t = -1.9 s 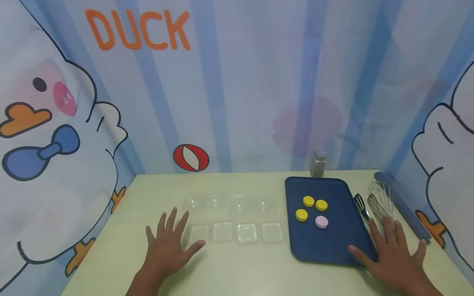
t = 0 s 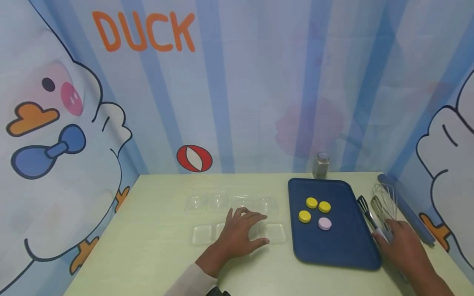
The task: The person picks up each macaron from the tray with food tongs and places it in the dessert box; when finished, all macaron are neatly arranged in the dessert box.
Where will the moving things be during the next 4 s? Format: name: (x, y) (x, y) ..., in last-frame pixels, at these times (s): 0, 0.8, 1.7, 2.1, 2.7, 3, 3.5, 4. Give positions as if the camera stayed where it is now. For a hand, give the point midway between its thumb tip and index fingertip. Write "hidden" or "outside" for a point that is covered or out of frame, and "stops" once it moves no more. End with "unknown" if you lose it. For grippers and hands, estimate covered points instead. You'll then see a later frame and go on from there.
metal food tongs: (378, 224) (381, 226) (382, 222) (376, 220) (365, 217) (362, 218) (355, 221) (353, 223)
right hand: (371, 220) (373, 225) (376, 221) (368, 219) (356, 214) (353, 215) (347, 217) (344, 218)

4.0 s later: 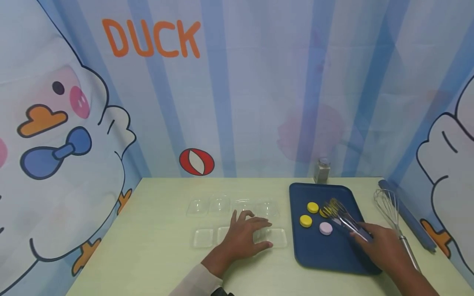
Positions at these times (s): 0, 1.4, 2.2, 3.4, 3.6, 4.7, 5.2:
metal food tongs: (354, 227) (354, 225) (338, 226) (309, 237) (307, 238) (303, 239) (303, 238)
yellow macaron: (326, 211) (329, 208) (313, 209) (283, 224) (280, 226) (278, 233) (277, 237)
right hand: (345, 222) (346, 221) (331, 224) (305, 235) (302, 237) stops

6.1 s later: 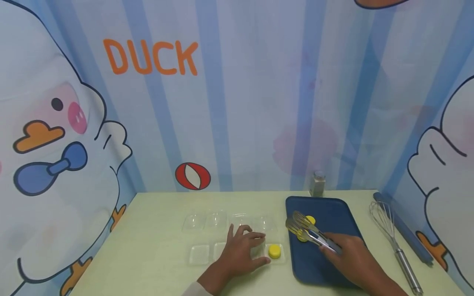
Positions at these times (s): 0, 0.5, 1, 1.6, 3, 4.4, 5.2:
metal food tongs: (317, 235) (328, 229) (331, 230) (330, 230) (331, 231) (326, 230) (309, 236)
yellow macaron: (310, 220) (310, 220) (310, 220) (310, 220) (312, 219) (305, 215) (286, 220)
left hand: (265, 240) (265, 240) (265, 240) (260, 238) (241, 242) stops
right hand: (312, 236) (322, 228) (324, 227) (324, 228) (325, 228) (319, 228) (302, 233)

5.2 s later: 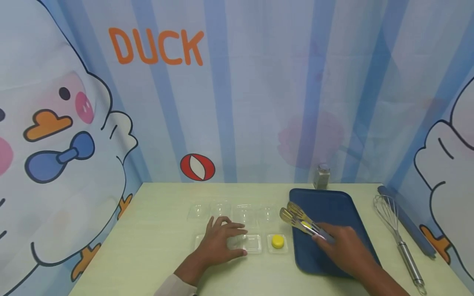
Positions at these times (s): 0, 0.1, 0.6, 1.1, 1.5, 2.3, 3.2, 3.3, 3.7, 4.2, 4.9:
metal food tongs: (312, 228) (309, 229) (295, 236) (283, 240) (279, 242) (276, 243) (276, 243) (276, 243) (276, 243) (279, 240) (301, 234)
yellow macaron: (290, 212) (286, 214) (271, 222) (259, 230) (254, 235) (253, 237) (252, 239) (252, 239) (252, 240) stops
right hand: (305, 225) (303, 227) (291, 234) (281, 239) (277, 241) (273, 241) (273, 241) (274, 241) (274, 241) (277, 236) (297, 233)

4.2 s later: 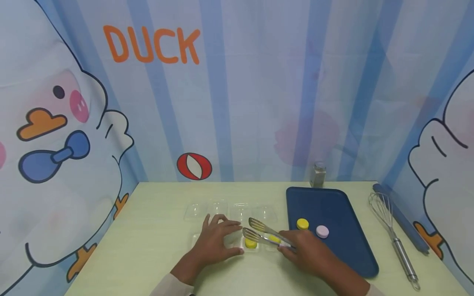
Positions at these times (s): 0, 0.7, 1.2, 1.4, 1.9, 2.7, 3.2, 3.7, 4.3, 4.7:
metal food tongs: (276, 238) (297, 232) (314, 230) (320, 230) (322, 231) (323, 230) (319, 227) (310, 224) (290, 223) (277, 227)
yellow macaron: (302, 224) (302, 224) (302, 224) (302, 224) (302, 224) (304, 222) (300, 215) (289, 210) (268, 211) (256, 215)
left hand: (242, 231) (223, 228) stops
right hand: (274, 235) (294, 231) (310, 229) (315, 229) (318, 230) (318, 229) (314, 225) (304, 221) (286, 220) (274, 224)

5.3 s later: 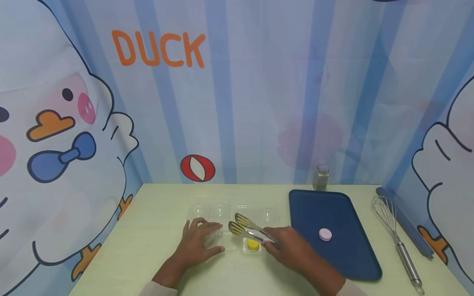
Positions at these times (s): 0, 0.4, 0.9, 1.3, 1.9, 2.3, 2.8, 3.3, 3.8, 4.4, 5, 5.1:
metal food tongs: (261, 234) (252, 237) (248, 239) (247, 239) (252, 238) (270, 236) (294, 236) (317, 237) (343, 236) (351, 241) stops
yellow macaron: (238, 224) (230, 231) (226, 235) stops
left hand: (224, 230) (224, 230) (224, 228) (224, 229) (224, 228) (211, 225) (199, 229) (202, 232) stops
right hand: (260, 232) (253, 236) (249, 237) (247, 238) (254, 236) (269, 234) (289, 236) (313, 236) (336, 235) (345, 239) stops

